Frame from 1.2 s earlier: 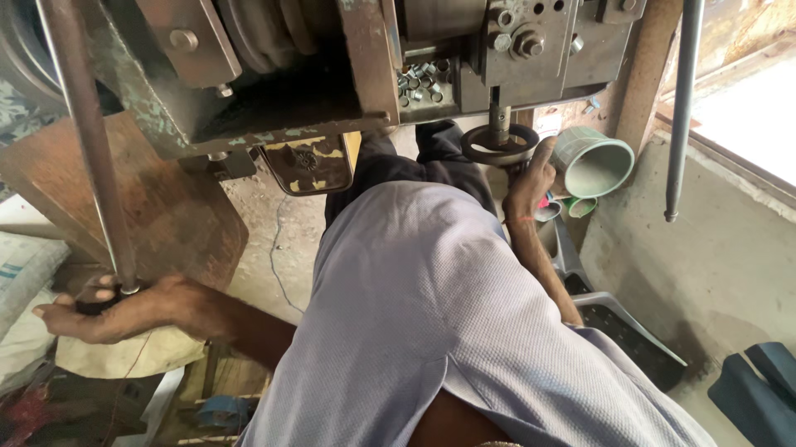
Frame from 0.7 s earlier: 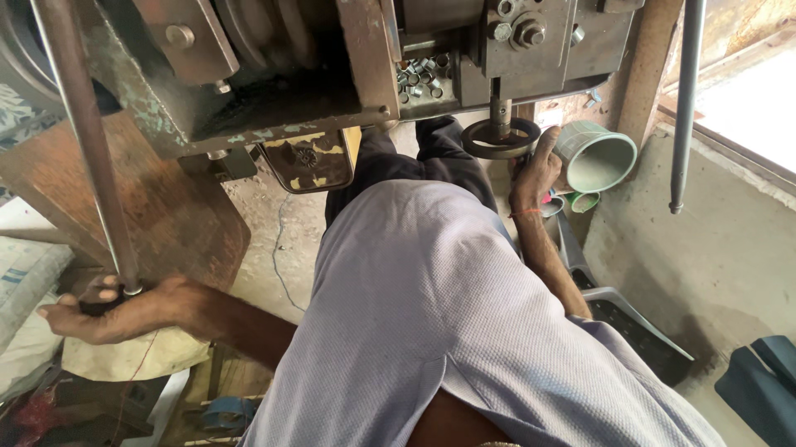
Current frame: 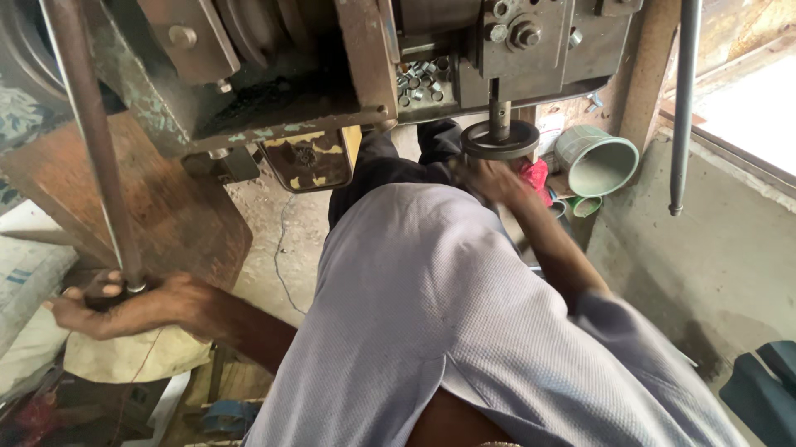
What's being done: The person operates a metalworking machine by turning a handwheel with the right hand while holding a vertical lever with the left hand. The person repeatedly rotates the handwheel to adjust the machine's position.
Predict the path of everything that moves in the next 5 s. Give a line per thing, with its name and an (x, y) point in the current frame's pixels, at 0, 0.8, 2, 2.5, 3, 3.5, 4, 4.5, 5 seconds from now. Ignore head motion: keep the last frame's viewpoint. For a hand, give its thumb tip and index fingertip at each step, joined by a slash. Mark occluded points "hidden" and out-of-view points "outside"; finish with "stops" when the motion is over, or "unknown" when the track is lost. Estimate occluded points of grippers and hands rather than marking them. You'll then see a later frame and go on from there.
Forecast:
left hand: (56, 307)/(84, 296) (55, 315)/(63, 292) (57, 309)/(78, 294) (49, 308)/(72, 294) (53, 316)/(46, 293) (57, 316)/(49, 296) (64, 308)/(75, 288) (53, 310)/(78, 297) (45, 318)/(68, 293)
right hand: (463, 167)/(467, 161) (469, 157)/(472, 152) (508, 174)/(500, 171) (467, 161)/(460, 147) (491, 151)/(479, 169) (560, 128)/(520, 148) (519, 148)/(514, 156) (493, 143)/(496, 138) (462, 158)/(465, 153)

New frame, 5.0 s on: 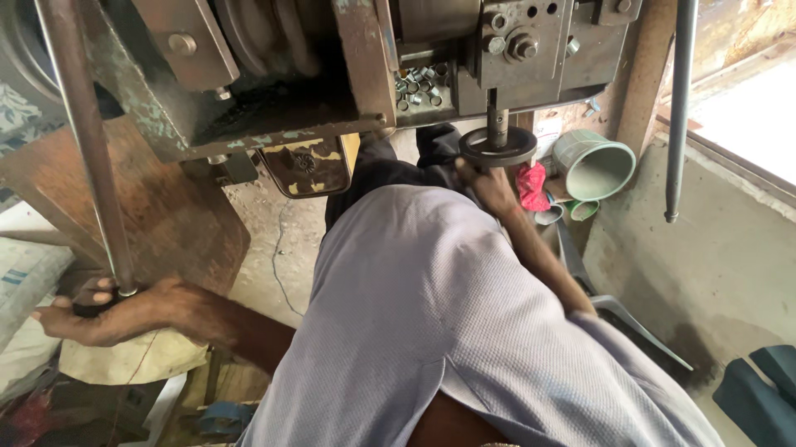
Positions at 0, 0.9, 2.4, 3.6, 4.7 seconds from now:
left hand: (44, 323)/(68, 298) (58, 317)/(83, 300) (49, 320)/(67, 296) (81, 313)/(74, 297) (54, 318)/(47, 299)
right hand: (461, 163)/(465, 158) (476, 161)/(478, 161) (544, 142)/(511, 154) (503, 151)/(505, 147) (564, 139)/(522, 142)

